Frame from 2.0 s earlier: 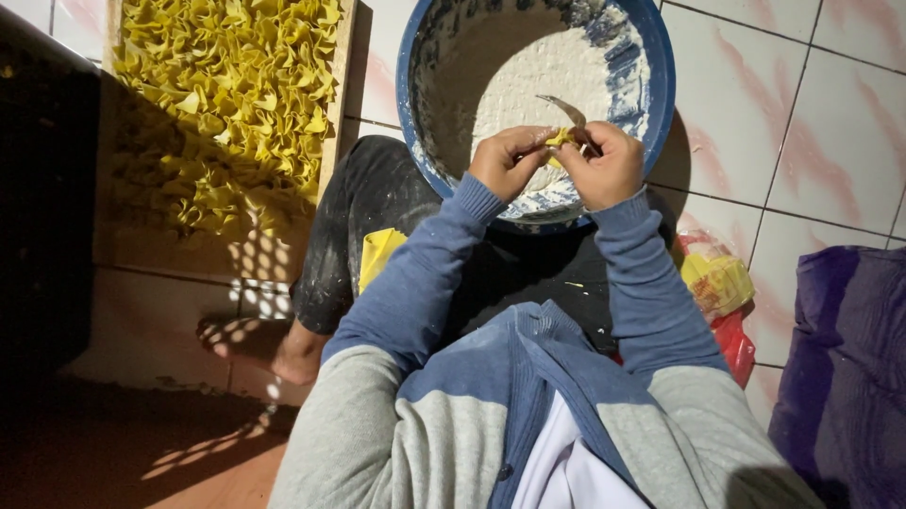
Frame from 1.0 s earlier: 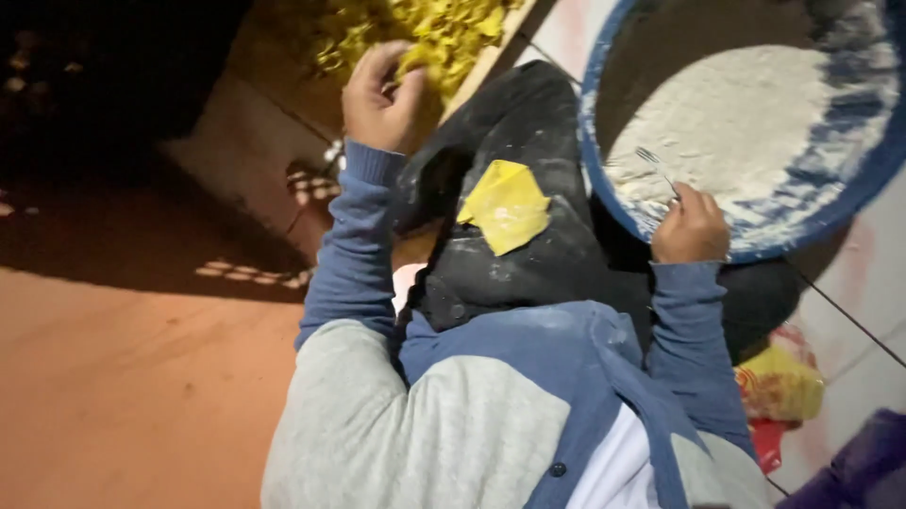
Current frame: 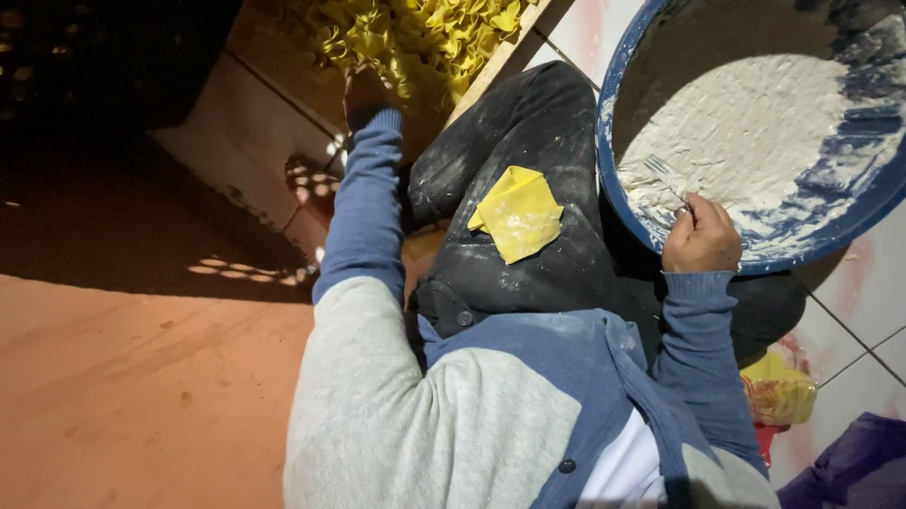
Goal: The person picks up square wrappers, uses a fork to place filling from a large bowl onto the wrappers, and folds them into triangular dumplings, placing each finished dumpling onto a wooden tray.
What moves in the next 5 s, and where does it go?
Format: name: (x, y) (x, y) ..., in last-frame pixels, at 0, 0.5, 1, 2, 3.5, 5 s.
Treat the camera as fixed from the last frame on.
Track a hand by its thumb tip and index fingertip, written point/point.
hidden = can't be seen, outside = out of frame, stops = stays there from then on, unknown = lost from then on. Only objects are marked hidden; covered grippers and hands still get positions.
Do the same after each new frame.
metal fork: (671, 184) (670, 183) (673, 190) (683, 198) (679, 214) (709, 198)
yellow dumpling wrapper: (518, 215) (518, 215) (518, 215) (546, 215) (538, 172) (657, 153)
left hand: (382, 82)/(377, 73) (389, 98)/(384, 97) (412, 95)/(400, 85) (522, 245)/(527, 232) (513, 131)/(516, 131) (634, 129)/(630, 131)
right hand: (688, 214)/(689, 193) (685, 212)/(687, 191) (683, 208)/(684, 191) (690, 208)/(688, 192) (686, 221)/(680, 214) (710, 225)/(718, 211)

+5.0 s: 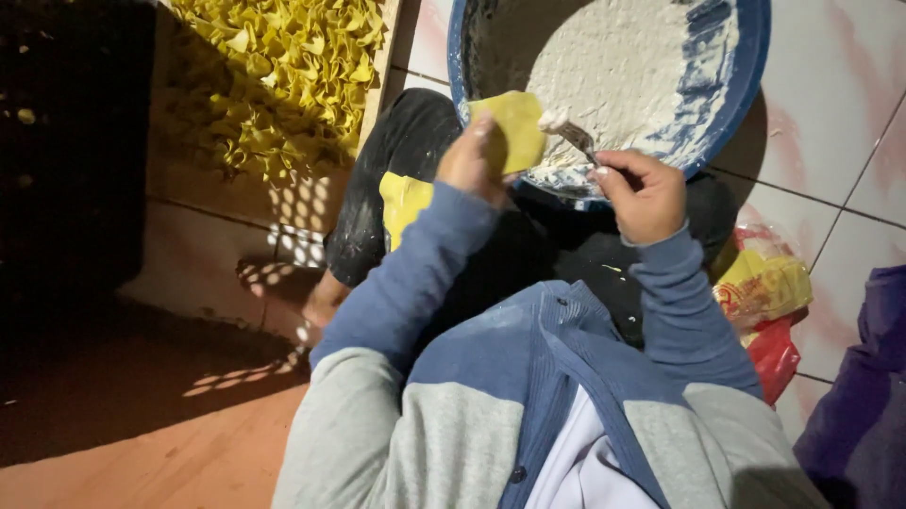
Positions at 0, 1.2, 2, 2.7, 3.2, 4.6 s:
metal fork: (585, 146) (637, 135) (645, 126) (666, 127) (668, 124) (698, 115)
yellow dumpling wrapper: (510, 130) (605, 125) (608, 142) (619, 125) (621, 127) (624, 139)
left hand: (487, 117)/(489, 119) (616, 93)/(625, 99) (617, 100)/(627, 127) (614, 123)/(616, 119) (617, 125)/(615, 123) (622, 131)/(620, 126)
right hand: (598, 168)/(598, 154) (629, 135)/(640, 138) (623, 150)/(644, 131) (645, 140)/(654, 125) (644, 134)/(650, 132) (661, 131)/(657, 134)

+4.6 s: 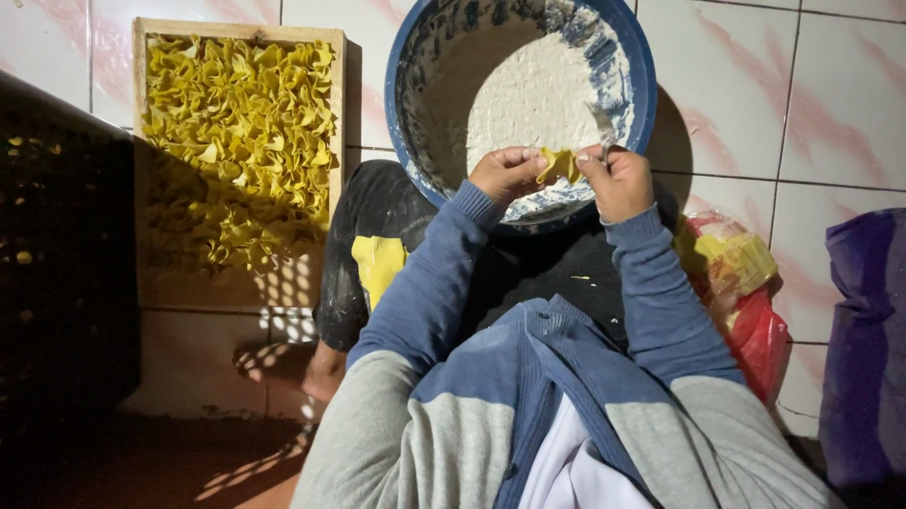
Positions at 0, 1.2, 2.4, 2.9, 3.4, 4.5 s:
metal fork: (606, 134) (572, 147) (558, 160) (555, 158) stops
yellow dumpling wrapper: (561, 165) (531, 154) (516, 132) (509, 134) stops
left hand: (549, 161)/(547, 157) (540, 155)/(528, 144) (519, 131)/(514, 132) (514, 129)/(510, 128) stops
right hand: (580, 154)/(578, 157) (579, 154)/(572, 143) (565, 163)/(559, 155) stops

